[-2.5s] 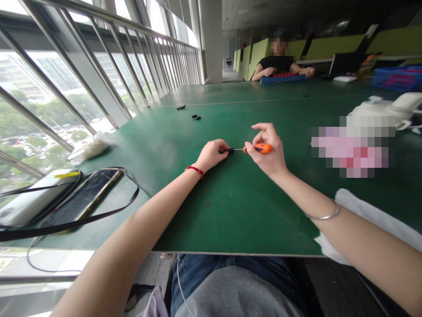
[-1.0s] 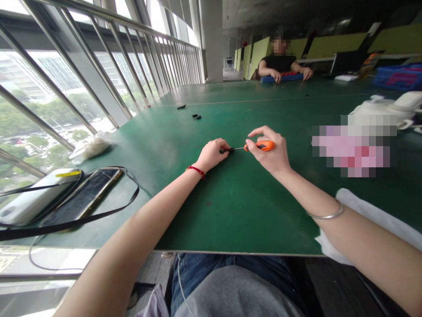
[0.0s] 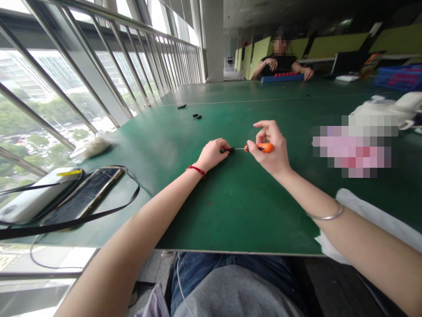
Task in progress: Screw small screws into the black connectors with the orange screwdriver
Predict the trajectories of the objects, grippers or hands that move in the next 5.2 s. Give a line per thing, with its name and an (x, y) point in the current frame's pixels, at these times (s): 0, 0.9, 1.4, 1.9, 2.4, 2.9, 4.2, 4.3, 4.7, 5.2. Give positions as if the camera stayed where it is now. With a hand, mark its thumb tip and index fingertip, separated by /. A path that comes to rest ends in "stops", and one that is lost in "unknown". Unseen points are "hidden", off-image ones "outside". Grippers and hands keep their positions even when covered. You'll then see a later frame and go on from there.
orange screwdriver: (256, 148) (256, 142) (256, 148) (255, 140) (256, 147) (255, 139) (255, 139) (256, 142) (258, 147) (257, 142)

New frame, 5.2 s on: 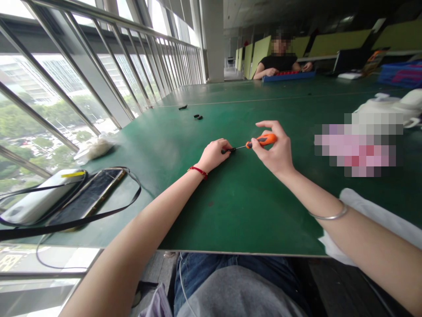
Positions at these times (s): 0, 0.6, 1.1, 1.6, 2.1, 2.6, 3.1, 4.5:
right hand: (251, 141)/(256, 130) (249, 142)/(250, 143) (249, 143)/(253, 130) (251, 144)/(251, 141) (252, 142)/(254, 132) (257, 139)/(258, 144) (258, 138)/(258, 146) (251, 144)/(253, 133)

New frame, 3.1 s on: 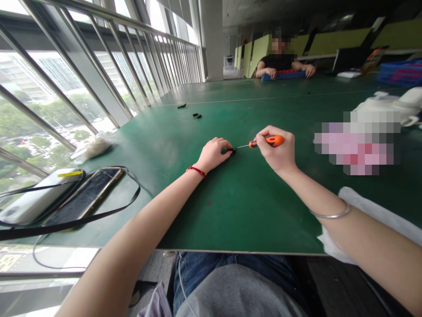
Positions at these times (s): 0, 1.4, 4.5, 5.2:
right hand: (257, 137)/(257, 145) (250, 142)/(252, 132) unknown

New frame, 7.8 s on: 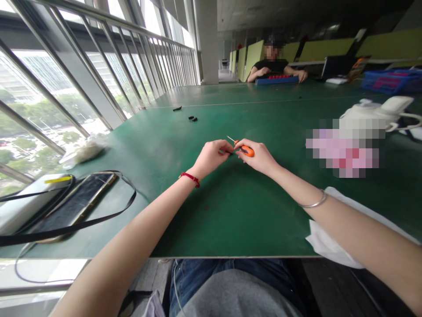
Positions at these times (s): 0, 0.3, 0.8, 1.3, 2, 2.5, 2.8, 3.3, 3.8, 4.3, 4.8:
left hand: (227, 154)/(234, 153) (231, 153)/(237, 154) (215, 155)/(218, 157) (221, 156)/(219, 159) (229, 153)/(225, 154) (228, 151)/(229, 151) (225, 154)/(226, 152) (235, 155)/(237, 154) (236, 155)/(234, 156) (227, 154)/(229, 154) (226, 153)/(229, 152)
right hand: (237, 153)/(235, 150) (235, 156)/(234, 154) (239, 156)/(238, 154) (237, 159)/(238, 158) (237, 157)/(236, 155) (237, 156)/(237, 155) (239, 155)/(239, 154) (239, 156)/(240, 155) (238, 158)/(237, 157) stops

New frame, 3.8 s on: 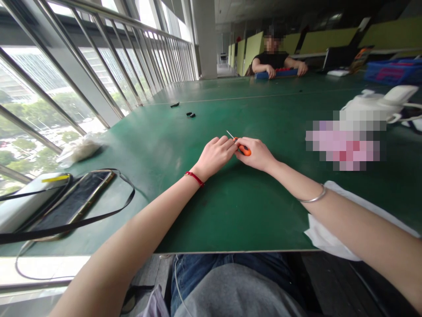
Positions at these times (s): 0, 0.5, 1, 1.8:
left hand: (234, 151)/(232, 151) (225, 149)/(227, 150) (224, 148)/(227, 148) (224, 154)/(224, 155)

